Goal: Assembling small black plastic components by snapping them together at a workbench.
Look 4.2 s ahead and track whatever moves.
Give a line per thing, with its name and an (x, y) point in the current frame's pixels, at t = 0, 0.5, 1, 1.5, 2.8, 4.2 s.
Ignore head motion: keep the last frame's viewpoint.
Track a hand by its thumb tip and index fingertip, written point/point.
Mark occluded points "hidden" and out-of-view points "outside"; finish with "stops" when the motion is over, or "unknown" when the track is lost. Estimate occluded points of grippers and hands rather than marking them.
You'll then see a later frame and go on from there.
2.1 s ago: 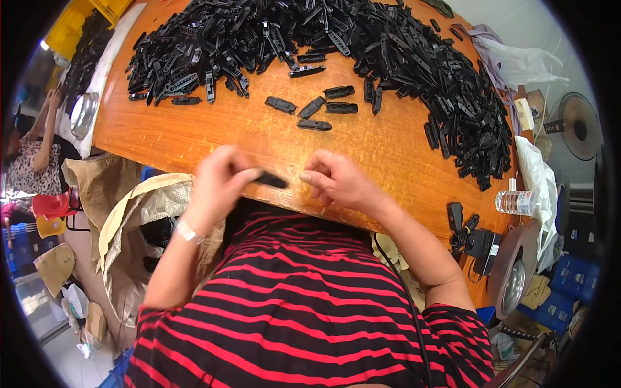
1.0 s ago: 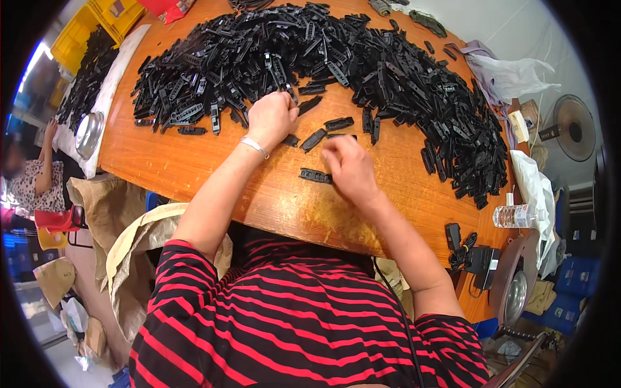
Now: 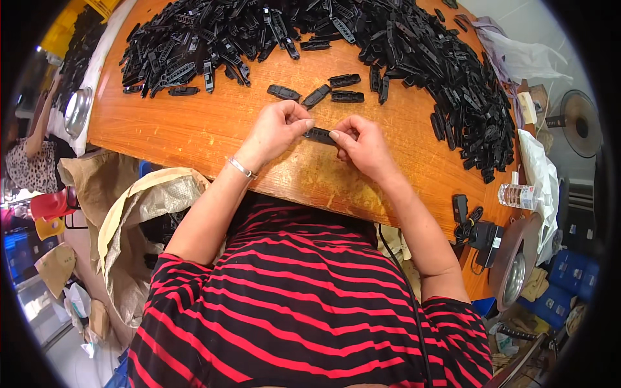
short black plastic clip base: (320, 139) (320, 139) (304, 150) hidden hidden hidden
long black plastic clip lever: (320, 133) (320, 134) (304, 147) hidden hidden hidden
short black plastic clip base: (347, 96) (347, 96) (347, 96) (340, 101) (323, 132) (326, 134)
long black plastic clip lever: (291, 48) (291, 48) (291, 48) (291, 48) (316, 101) (326, 129)
left hand: (312, 123)/(306, 123) (314, 129)/(300, 128) (286, 141)/(270, 138) (194, 160)/(185, 150) (326, 85)/(327, 74) (315, 120)/(304, 120)
right hand: (331, 133)/(335, 134) (328, 130)/(341, 133) (324, 142)/(338, 143) (345, 106)/(352, 97) (335, 105)/(340, 97) (332, 127)/(345, 130)

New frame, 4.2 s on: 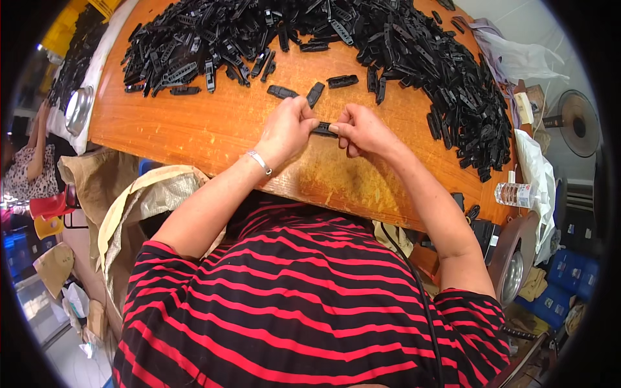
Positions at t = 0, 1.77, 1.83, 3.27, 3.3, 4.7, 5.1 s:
short black plastic clip base: (282, 92) (282, 92) (282, 92) (289, 130) stops
long black plastic clip lever: hidden (303, 79) (304, 79) (311, 106) (311, 106) (289, 123) (289, 123)
short black plastic clip base: (313, 47) (304, 70) (306, 70) (305, 75) stops
left hand: (314, 118)/(303, 118) (183, 205)/(170, 202) (198, 187)/(183, 183) (288, 135)/(283, 123) (288, 137)/(284, 124) (278, 114)/(274, 114) (279, 112)/(273, 115)
right hand: (331, 125)/(343, 129) (315, 75)/(309, 62) (316, 74)/(311, 63) (312, 116)/(313, 107) (312, 116)/(313, 107) (295, 121)/(306, 125) (294, 120)/(306, 124)

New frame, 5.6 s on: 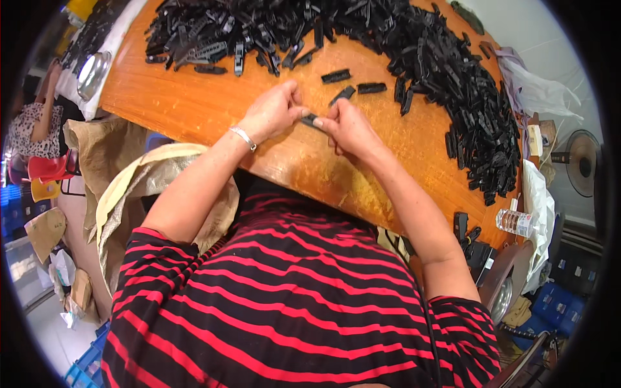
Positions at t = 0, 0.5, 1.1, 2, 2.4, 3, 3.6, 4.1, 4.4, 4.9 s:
short black plastic clip base: (343, 96) (343, 96) (336, 96) (319, 125) (322, 127) (325, 127) (322, 129) (318, 129) (319, 125) (320, 124)
long black plastic clip lever: (305, 58) (305, 58) (305, 58) (317, 57) (320, 96) (328, 119) (323, 124) stops
left hand: (306, 112)/(294, 106) (173, 186)/(163, 179) (300, 59)/(298, 47) (316, 67)/(309, 54) (328, 93)/(318, 90) (320, 111)/(314, 109) (313, 120)/(306, 119) (309, 123)/(299, 123) (310, 119)/(298, 118) (309, 118)/(298, 107)
right hand: (319, 119)/(334, 121) (334, 120)/(339, 115) (345, 105)/(345, 92) (326, 115)/(334, 111) (323, 111)/(328, 104) (338, 118)/(341, 120) (332, 123)/(338, 126) stops

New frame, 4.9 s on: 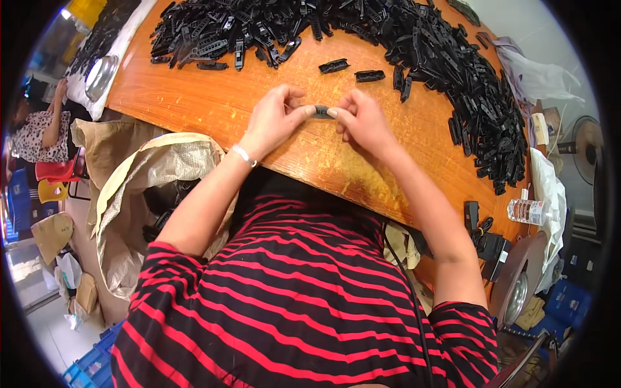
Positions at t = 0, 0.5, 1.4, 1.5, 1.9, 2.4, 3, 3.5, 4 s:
short black plastic clip base: (321, 113) (315, 132) (289, 121) (293, 119) (303, 118) (299, 119) (294, 129) (178, 180) hidden
long black plastic clip lever: (321, 111) (315, 126) (287, 115) (291, 114) (299, 113) (300, 113) (296, 123) (178, 176) hidden
left hand: (310, 109)/(299, 99) (305, 136)/(302, 124) (275, 127)/(274, 114) (283, 127)/(282, 116) (284, 127)/(282, 112) (292, 128)/(289, 104) (293, 137)/(289, 113) (174, 193)/(172, 169) (302, 101)/(302, 84)
right hand: (330, 114)/(341, 115) (329, 132)/(333, 120) outside/(246, 372) outside (193, 364)/(169, 324) (315, 128)/(318, 102) (308, 135)/(308, 113) (314, 151)/(309, 122) (379, 138)/(383, 121)

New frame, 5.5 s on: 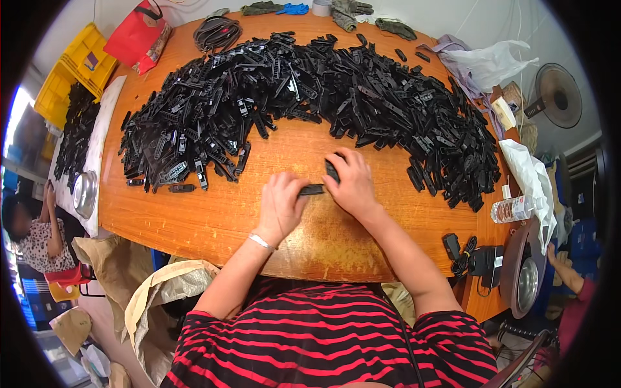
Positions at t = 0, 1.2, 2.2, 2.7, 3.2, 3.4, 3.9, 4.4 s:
short black plastic clip base: (332, 172) (367, 185) (356, 184) stops
short black plastic clip base: (310, 190) (342, 196) (306, 205) (307, 209) (308, 214) (308, 213) (308, 212) (248, 265)
long black plastic clip lever: hidden (286, 155) (284, 185) (304, 202) (307, 208) (307, 210) (308, 208) (248, 263)
left hand: (306, 197)/(308, 182) (287, 161)/(288, 145) (275, 197)/(269, 195) (302, 206)/(305, 208) (298, 201)/(293, 201) (299, 203)/(292, 205) (299, 201)/(286, 201) (231, 262)/(220, 263)
right hand: (328, 176)/(331, 155) (364, 188)/(368, 171) (313, 212)/(311, 201) (310, 208)/(305, 196) (314, 204)/(321, 206) (315, 206)/(322, 208) (313, 204)/(326, 203) (343, 195)/(351, 191)

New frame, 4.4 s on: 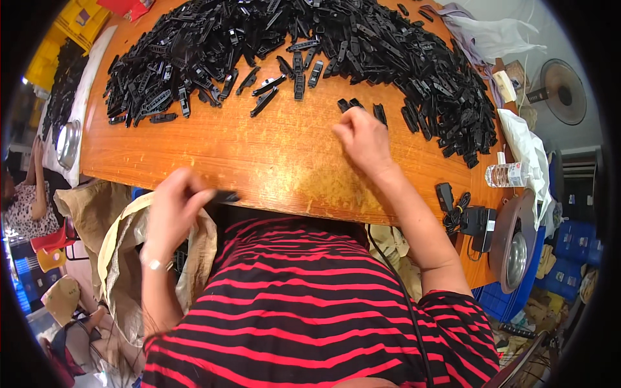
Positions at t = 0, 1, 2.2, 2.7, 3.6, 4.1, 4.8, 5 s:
short black plastic clip base: (344, 107) (278, 140) (278, 143) (270, 153) hidden hidden hidden hidden
long black plastic clip lever: (264, 102) (268, 103) (282, 140) (273, 150) hidden hidden hidden hidden
long black plastic clip lever: (269, 85) (269, 85) (269, 85) (269, 85) (267, 85) (282, 106) (293, 137) (290, 141)
short black plastic clip base: (357, 105) (357, 105) (357, 105) (357, 105) (287, 140) (294, 140) (293, 143) (290, 146)
left hand: (206, 194)/(194, 194) (260, 116)/(254, 113) (273, 133)/(268, 135) (258, 146)/(248, 148) (259, 95)/(251, 87) (290, 124)/(287, 125) (284, 128)/(276, 129) (282, 132)/(273, 132)
right hand: (331, 128)/(339, 126) (290, 125)/(291, 118) (291, 138)/(299, 139) (292, 149)/(303, 149) (293, 146)/(297, 138) (294, 113)/(291, 105) (301, 136)/(307, 139) (298, 140)/(306, 142)

